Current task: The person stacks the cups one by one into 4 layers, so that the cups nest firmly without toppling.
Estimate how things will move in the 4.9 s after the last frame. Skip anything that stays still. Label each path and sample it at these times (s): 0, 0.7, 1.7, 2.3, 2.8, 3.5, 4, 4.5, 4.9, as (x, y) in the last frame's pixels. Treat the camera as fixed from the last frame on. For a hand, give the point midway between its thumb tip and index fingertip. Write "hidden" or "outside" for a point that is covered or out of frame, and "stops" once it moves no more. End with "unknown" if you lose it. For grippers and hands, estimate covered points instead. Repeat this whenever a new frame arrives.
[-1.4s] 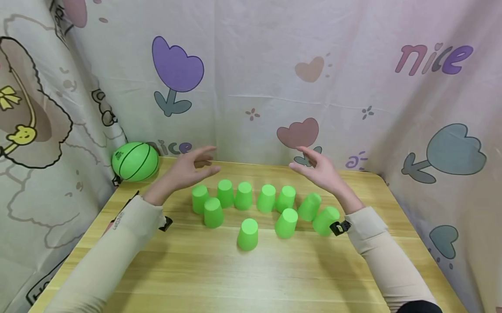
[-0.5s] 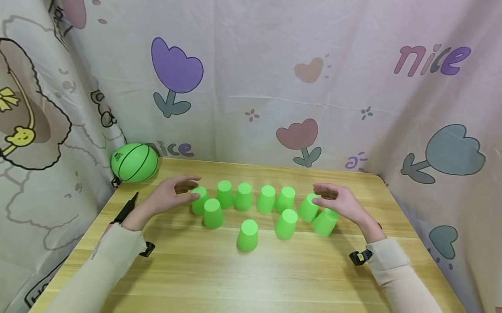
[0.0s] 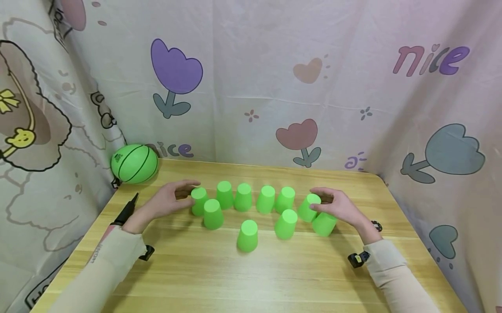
green plastic cup: (199, 201) (199, 201) (206, 175) (222, 165) (231, 161) (237, 162) (242, 167) stops
green plastic cup: (309, 208) (309, 207) (297, 178) (280, 167) (270, 167) (265, 175) (262, 171) stops
left hand: (191, 193) (192, 196) (198, 170) (215, 158) (226, 156) (232, 156) (237, 163) (237, 162) (229, 147)
right hand: (308, 200) (307, 202) (293, 172) (276, 160) (265, 161) (259, 170) (255, 164) (253, 162) (254, 159)

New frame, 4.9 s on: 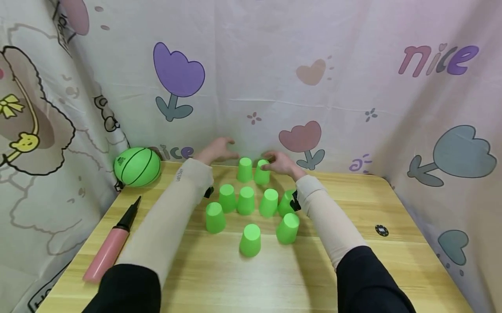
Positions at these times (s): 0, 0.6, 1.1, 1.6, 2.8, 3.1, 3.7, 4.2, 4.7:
green plastic cup: (215, 217) (215, 217) (215, 217) (215, 218) (202, 189) (207, 172) (219, 169) (226, 169) (228, 170)
left hand: (231, 150) (212, 180) (209, 207) (211, 215) (197, 189) (202, 172) (213, 168) (220, 167) (222, 168)
right hand: (257, 161) (297, 172) (321, 204) (325, 219) (322, 228) stops

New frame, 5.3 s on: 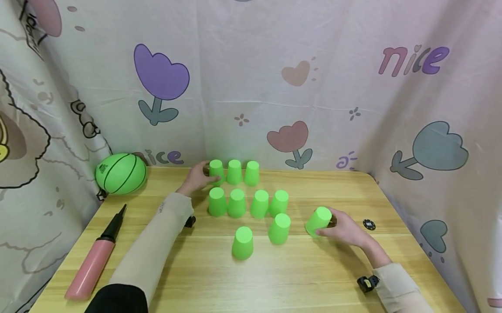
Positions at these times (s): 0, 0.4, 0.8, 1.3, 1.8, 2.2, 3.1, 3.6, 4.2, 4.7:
green plastic cup: (318, 222) (313, 203) (300, 190) (289, 179) (278, 177) (271, 178) stops
green plastic cup: (217, 202) (217, 202) (217, 202) (217, 202) (217, 202) (217, 202) (217, 202) (218, 202) (218, 202) (210, 181)
left hand: (208, 170) (199, 168) (194, 176) (199, 187) (207, 193) (209, 195) (212, 197) (212, 198) (210, 199) (203, 178)
right hand: (313, 226) (307, 207) (293, 194) (282, 183) (272, 179) (265, 180) (263, 174) (271, 174) (280, 188) (282, 198)

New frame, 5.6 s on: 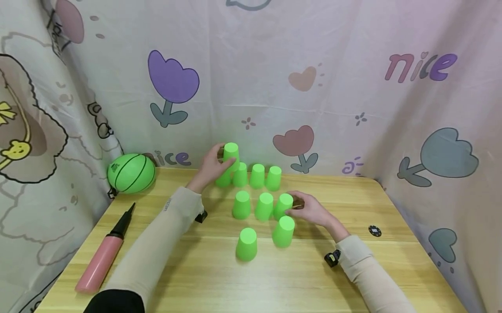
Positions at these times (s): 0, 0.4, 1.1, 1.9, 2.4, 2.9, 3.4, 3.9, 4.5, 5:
green plastic cup: (283, 206) (283, 206) (283, 206) (284, 204) (284, 183) (277, 167) (271, 161) stops
left hand: (225, 152) (225, 151) (226, 150) (219, 152) (216, 166) (223, 186) (231, 195) (236, 200) stops
right hand: (280, 206) (281, 206) (280, 206) (282, 202) (281, 180) (274, 163) (268, 157) (267, 155) (266, 154) (271, 156)

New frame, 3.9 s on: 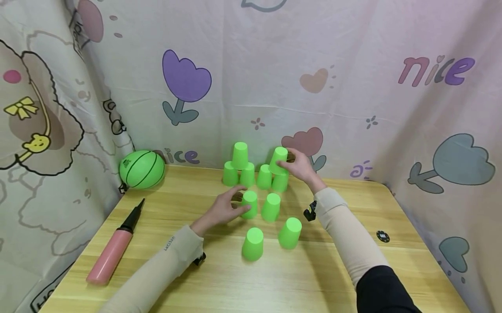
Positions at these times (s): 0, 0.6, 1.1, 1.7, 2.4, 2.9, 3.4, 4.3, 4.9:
green plastic cup: (249, 204) (249, 204) (249, 204) (249, 196) (259, 168) (260, 162) (260, 160) (260, 157) (262, 156)
left hand: (243, 199) (245, 201) (245, 201) (246, 192) (256, 163) (256, 156) (255, 154) stops
right hand: (276, 156) (275, 155) (280, 156) (287, 176) (293, 204) (293, 217) (289, 224) (287, 228) (286, 229)

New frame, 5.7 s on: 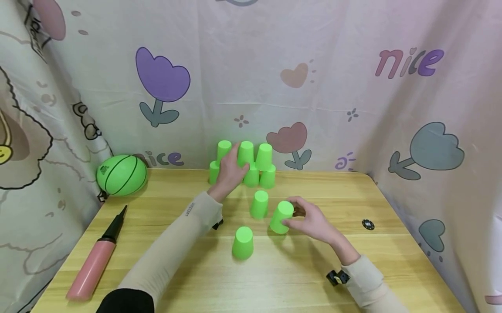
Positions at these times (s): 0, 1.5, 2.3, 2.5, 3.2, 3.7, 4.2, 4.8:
green plastic cup: (282, 217) (266, 140) (260, 135) stops
green plastic cup: (243, 243) (243, 243) (243, 244) (243, 244) (240, 238) (233, 205) (229, 167) (232, 149)
left hand: (239, 153) (234, 215) (239, 242) (239, 245) (237, 239) (229, 204) (225, 164) (228, 144)
right hand: (278, 215) (263, 131) (258, 126) (257, 125) (257, 125) (264, 131) (265, 160) (258, 189)

